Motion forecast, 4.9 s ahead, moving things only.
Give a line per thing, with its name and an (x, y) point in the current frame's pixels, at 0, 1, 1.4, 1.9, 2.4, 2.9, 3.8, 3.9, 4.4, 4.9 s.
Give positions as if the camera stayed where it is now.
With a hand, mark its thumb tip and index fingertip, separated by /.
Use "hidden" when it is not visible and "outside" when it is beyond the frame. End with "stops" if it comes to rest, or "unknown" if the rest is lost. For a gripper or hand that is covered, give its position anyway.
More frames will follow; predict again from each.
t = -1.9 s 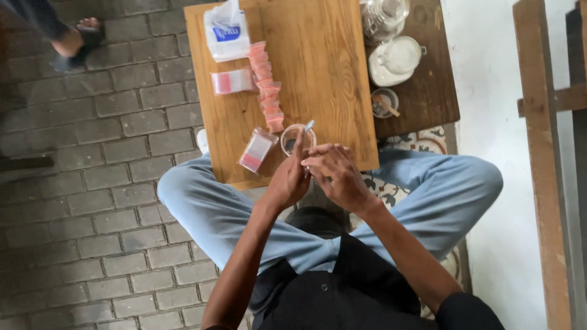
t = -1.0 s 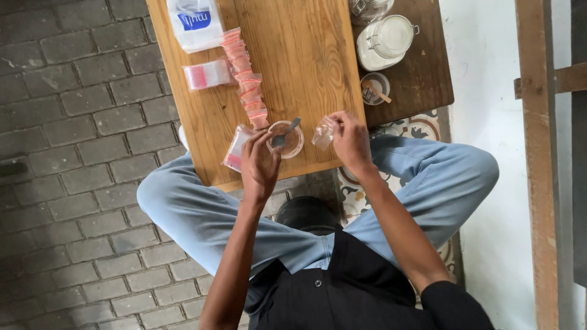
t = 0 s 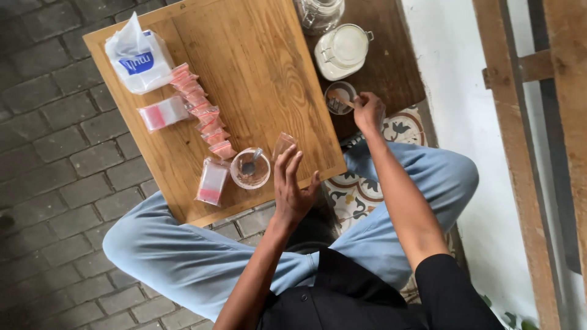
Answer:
plastic jar of pink salt: (250, 169) (250, 169) (250, 169) (250, 169) (250, 169) (250, 169) (250, 169) (250, 169) (253, 170) (273, 184)
round plastic lid with label: (340, 97) (265, 155) (227, 169) (212, 177) (219, 177) (234, 177) (249, 169) (248, 170) (251, 169) (273, 185)
small wooden spoon: (343, 100) (265, 156) (240, 170) (257, 163) hidden hidden hidden hidden hidden hidden
large metal spoon: (253, 160) (253, 160) (253, 160) (253, 160) (253, 158) (266, 174) (312, 113) stops
left hand: (318, 171)/(301, 151) (255, 166)/(253, 152) (225, 176)/(222, 167) (218, 185)/(210, 178) (226, 188)/(215, 180) (239, 192)/(229, 184) (258, 185)/(251, 179) (259, 186)/(252, 180) (264, 184)/(232, 175) (292, 199)/(256, 167)
right hand: (356, 96)/(361, 94) (283, 137)/(282, 133) (264, 162)/(259, 153) (277, 154)/(273, 148) (254, 153)/(261, 138) (277, 170)/(277, 169) (329, 121)/(334, 121) (325, 126)/(333, 120) (252, 193)/(238, 159) (282, 208)/(258, 168)

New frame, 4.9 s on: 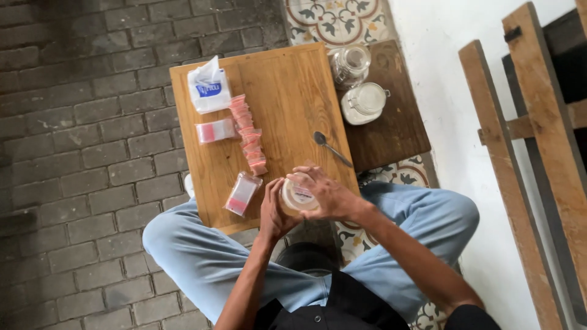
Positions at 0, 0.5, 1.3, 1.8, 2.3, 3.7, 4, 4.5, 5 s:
plastic jar of pink salt: (297, 195) (351, 162) (381, 128) stops
round plastic lid with label: (300, 192) (358, 161) (383, 126) (387, 130) stops
clip-top glass jar of white powder: (363, 104) (363, 104) (364, 102) (362, 106) (355, 110) (299, 140) stops
left hand: (310, 214)/(283, 181) (348, 179)/(337, 151) (365, 127)/(352, 92) (368, 122)/(353, 93) (357, 133)/(341, 95) (298, 160)/(284, 127) (288, 146)/(281, 136) (284, 143)/(280, 140) (288, 141)/(282, 144)
right hand: (303, 216)/(288, 178) (341, 173)/(366, 140) (368, 131)/(393, 108) (373, 100)/(377, 95) (379, 103)/(376, 94) (319, 135)/(315, 127) (321, 137)/(317, 131) (321, 134)/(316, 131) (318, 134)/(315, 137)

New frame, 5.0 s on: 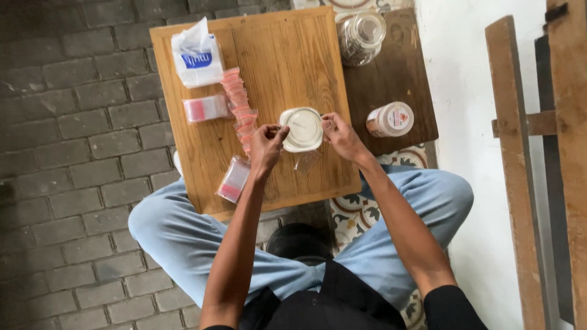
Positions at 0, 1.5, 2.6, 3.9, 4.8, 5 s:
large metal spoon: hidden hidden hidden (333, 135) (396, 119) (395, 119)
left hand: (288, 126)/(281, 128) (318, 141)/(288, 108) (290, 142)/(273, 103) (265, 138)/(249, 111) (271, 136)/(254, 108) (270, 135)/(254, 108)
right hand: (322, 120)/(318, 122) (326, 114)/(326, 114) (333, 125)/(330, 116) (339, 143)/(341, 138) (397, 125)/(400, 119) (396, 124)/(400, 118)

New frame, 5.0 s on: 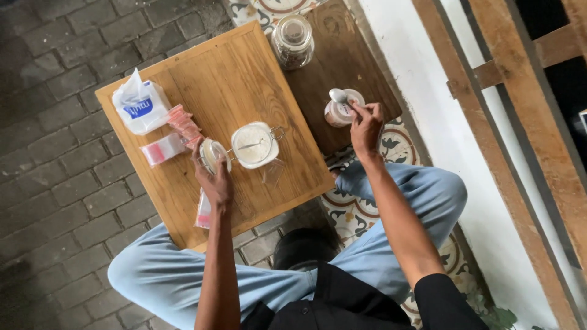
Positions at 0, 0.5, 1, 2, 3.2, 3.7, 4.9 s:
small clear zip bag: (272, 171) (272, 171) (272, 171) (272, 171) (270, 201) (274, 212) hidden
clip-top glass jar of white powder: (255, 146) (255, 146) (276, 135) (288, 131) stops
left hand: (221, 158)/(198, 137) (222, 159)/(200, 134) (233, 129)/(222, 114) (243, 136)/(236, 127) (273, 202)/(261, 190) (269, 211)/(272, 210) (278, 186)/(266, 166)
right hand: (351, 111)/(353, 104) (264, 136)/(267, 122) (294, 123)/(294, 122) (308, 124)/(309, 125) (282, 196)/(282, 193) (273, 218)/(272, 215) (271, 183)/(263, 183)

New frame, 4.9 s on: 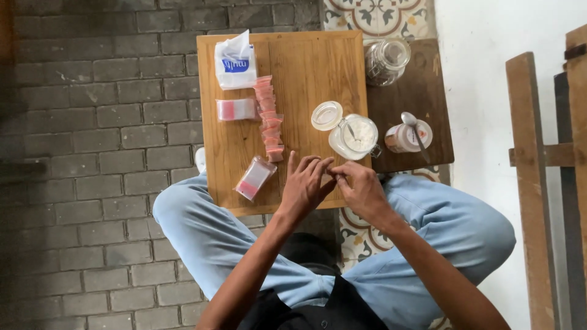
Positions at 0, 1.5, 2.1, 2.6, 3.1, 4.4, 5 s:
small clear zip bag: hidden (312, 171) (317, 171) hidden hidden (310, 163) (303, 158)
clip-top glass jar of white powder: (353, 137) (343, 149) stops
small metal teaspoon: (351, 132) (351, 132) (351, 132) (351, 132) (351, 132) hidden (345, 145)
left hand: (334, 182)/(332, 160) (329, 169)/(317, 170) (321, 168)/(318, 168) (328, 176)/(326, 173) (341, 187)/(342, 175) (326, 165)/(314, 164) (322, 160)/(310, 158)
right hand: (336, 176)/(329, 173) (365, 156)/(367, 145) (321, 169)/(322, 169) (316, 182)/(321, 186) (318, 192)/(338, 185) (347, 143)/(350, 150) (356, 146)/(360, 155)

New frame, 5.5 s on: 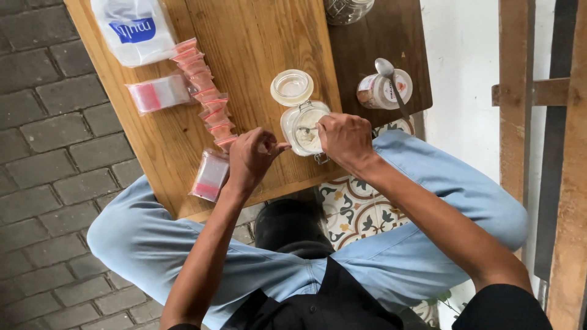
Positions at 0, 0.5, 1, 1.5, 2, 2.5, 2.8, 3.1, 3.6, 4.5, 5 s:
small clear zip bag: (266, 147) (270, 150) (303, 138) (288, 138) (288, 144) (259, 150) (265, 150) (267, 149) (266, 151) (270, 153) (284, 144)
small metal teaspoon: (313, 129) (339, 122) (337, 130) (308, 152) (318, 163) (340, 118) (317, 125) (310, 129) (315, 131) (321, 137) (349, 123)
left hand: (289, 146)/(273, 142) (296, 145)/(277, 145) (327, 139)/(303, 134) (307, 135)/(295, 132) (299, 145)/(301, 137) (284, 144)/(267, 145) (290, 147)/(274, 146) (290, 146)/(276, 145) (290, 147)/(276, 148) (291, 149)/(279, 150) (306, 137)/(291, 138)
right hand: (322, 126)/(324, 130) (351, 115)/(350, 119) (351, 124)/(350, 127) (311, 151)/(306, 153) (309, 161)/(305, 157) (349, 114)/(344, 114) (323, 125)/(319, 124) (312, 131)/(310, 131) (320, 130)/(317, 128) (327, 137)/(327, 130) (367, 118)/(365, 110)

